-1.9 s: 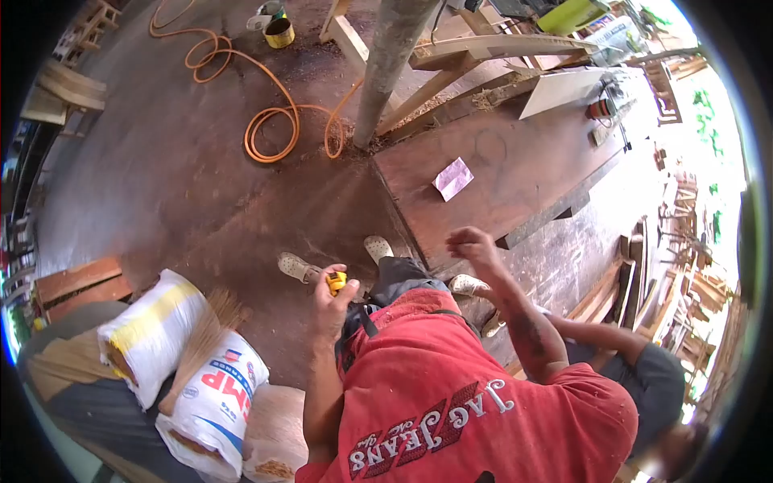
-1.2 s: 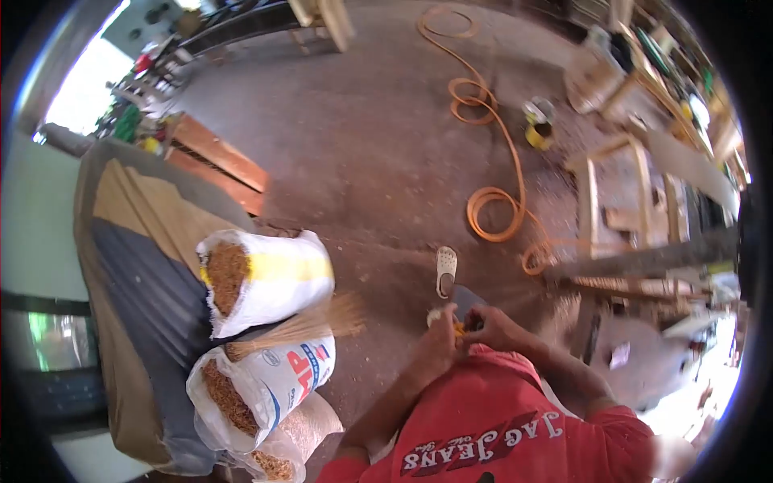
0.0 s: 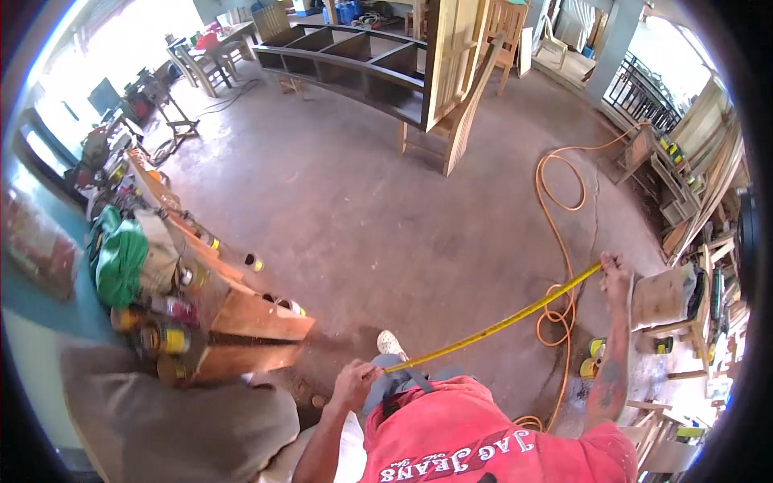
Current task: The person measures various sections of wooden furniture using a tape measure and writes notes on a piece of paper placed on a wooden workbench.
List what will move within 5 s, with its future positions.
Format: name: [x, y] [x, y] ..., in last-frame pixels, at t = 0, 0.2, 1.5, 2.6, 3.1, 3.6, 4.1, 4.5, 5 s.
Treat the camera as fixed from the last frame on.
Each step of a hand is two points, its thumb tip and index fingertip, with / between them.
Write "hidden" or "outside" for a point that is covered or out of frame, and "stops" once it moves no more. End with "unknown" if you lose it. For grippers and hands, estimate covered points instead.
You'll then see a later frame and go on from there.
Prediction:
yellow tape measure: [382, 369] [361, 273] [309, 117] [373, 119] [408, 120] stops
left hand: [381, 372]/[380, 369] [356, 278]/[356, 278] [309, 112]/[308, 116] [372, 126]/[373, 130] [410, 128]/[412, 131] [419, 130]/[422, 132] stops
right hand: [606, 251]/[603, 260] [561, 213]/[558, 222] [346, 123]/[352, 128] [396, 108]/[401, 109] [422, 107]/[427, 105] [426, 92]/[431, 90] stops

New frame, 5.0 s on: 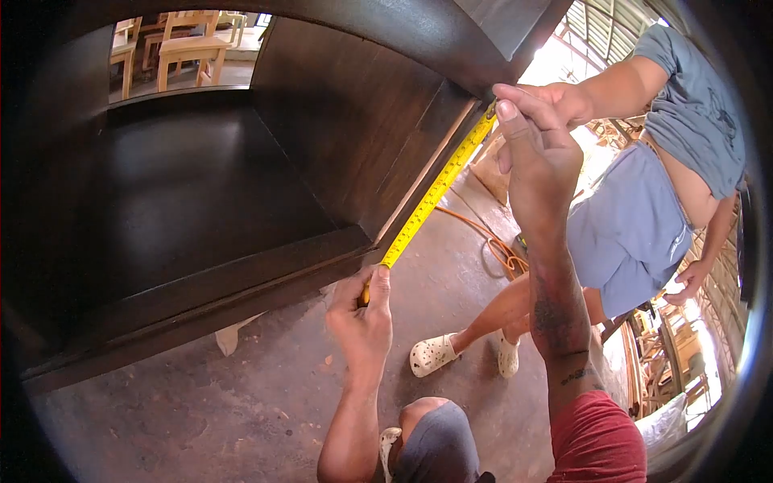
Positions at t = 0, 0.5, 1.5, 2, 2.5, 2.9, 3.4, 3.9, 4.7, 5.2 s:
yellow tape measure: [366, 292] [393, 305] [462, 252] [458, 256] [404, 290] [450, 258] [446, 257] [440, 258] [437, 259] [419, 267]
left hand: [380, 276]/[379, 273] [393, 294]/[394, 296] [451, 254]/[443, 250] [475, 211]/[463, 211] [514, 181]/[508, 169] [498, 108]/[478, 102] [482, 99]/[470, 102] [478, 97]/[465, 92] [483, 97]/[470, 94] [493, 106]/[483, 105]
right hand: [503, 105]/[497, 92] [499, 174]/[497, 158] [472, 250]/[459, 224] [433, 266]/[420, 263] [403, 287]/[398, 283] [385, 280]/[380, 276] [388, 274]/[383, 268] [382, 275]/[376, 270] [378, 276]/[377, 271] [362, 280]/[363, 273]

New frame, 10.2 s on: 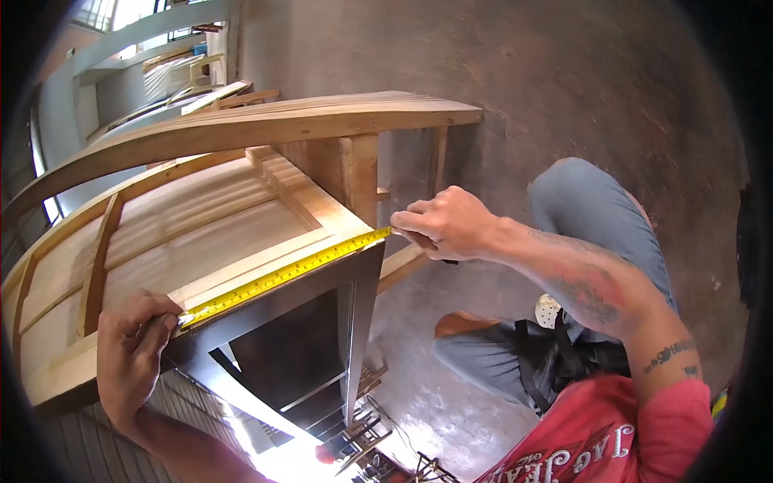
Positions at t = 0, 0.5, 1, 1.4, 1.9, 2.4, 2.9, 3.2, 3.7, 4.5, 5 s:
left hand: [167, 321]/[175, 317] [170, 323]/[177, 315] [181, 334]/[181, 319] [186, 332]/[184, 319] [184, 333]/[183, 317] [183, 333]/[182, 319] [186, 334]/[185, 320] [187, 334]/[185, 321] [183, 333]/[184, 317] [180, 330]/[179, 317] [177, 323]/[179, 317]

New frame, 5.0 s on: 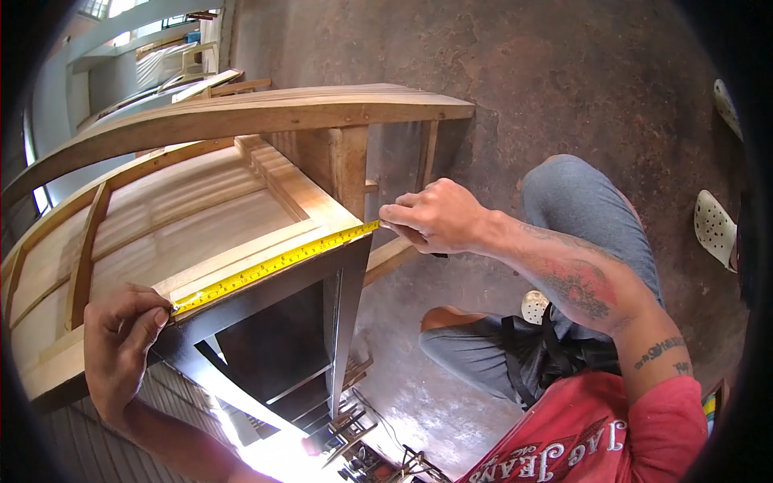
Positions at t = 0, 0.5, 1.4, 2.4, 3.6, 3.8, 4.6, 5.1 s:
yellow tape measure: [389, 223] [366, 233] [391, 223] [390, 223] [389, 224] [388, 225] [473, 140] [502, 420]
left hand: [163, 315]/[164, 309] [159, 309]/[162, 295] [168, 314]/[162, 299] [169, 314]/[163, 302] [168, 312]/[164, 300] [167, 313]/[161, 300] [328, 436]/[309, 426] [425, 478]/[425, 450]
right hand: [400, 226]/[392, 219] [396, 226]/[390, 220] [402, 225]/[394, 219] [400, 229]/[393, 220] [399, 229]/[389, 218] [400, 228]/[389, 219] [470, 120]/[458, 112] [501, 400]/[499, 402]

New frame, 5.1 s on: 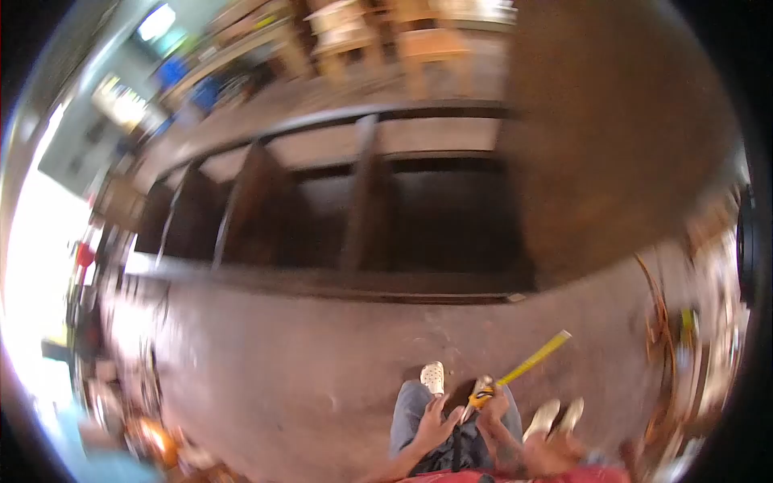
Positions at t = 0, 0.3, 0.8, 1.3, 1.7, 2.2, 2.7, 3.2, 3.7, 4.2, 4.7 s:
yellow tape measure: [482, 396] [465, 429] [500, 446] [661, 383] [694, 360] hidden hidden hidden hidden hidden hidden
left hand: [456, 409]/[447, 395] [492, 412]/[486, 421] [523, 441]/[516, 441] [670, 391]/[676, 380] [695, 369]/[696, 365] unknown
right hand: [496, 385]/[489, 387] [477, 414]/[471, 415] [597, 462]/[600, 458] [670, 402]/[671, 390] [690, 386]/[688, 380] unknown

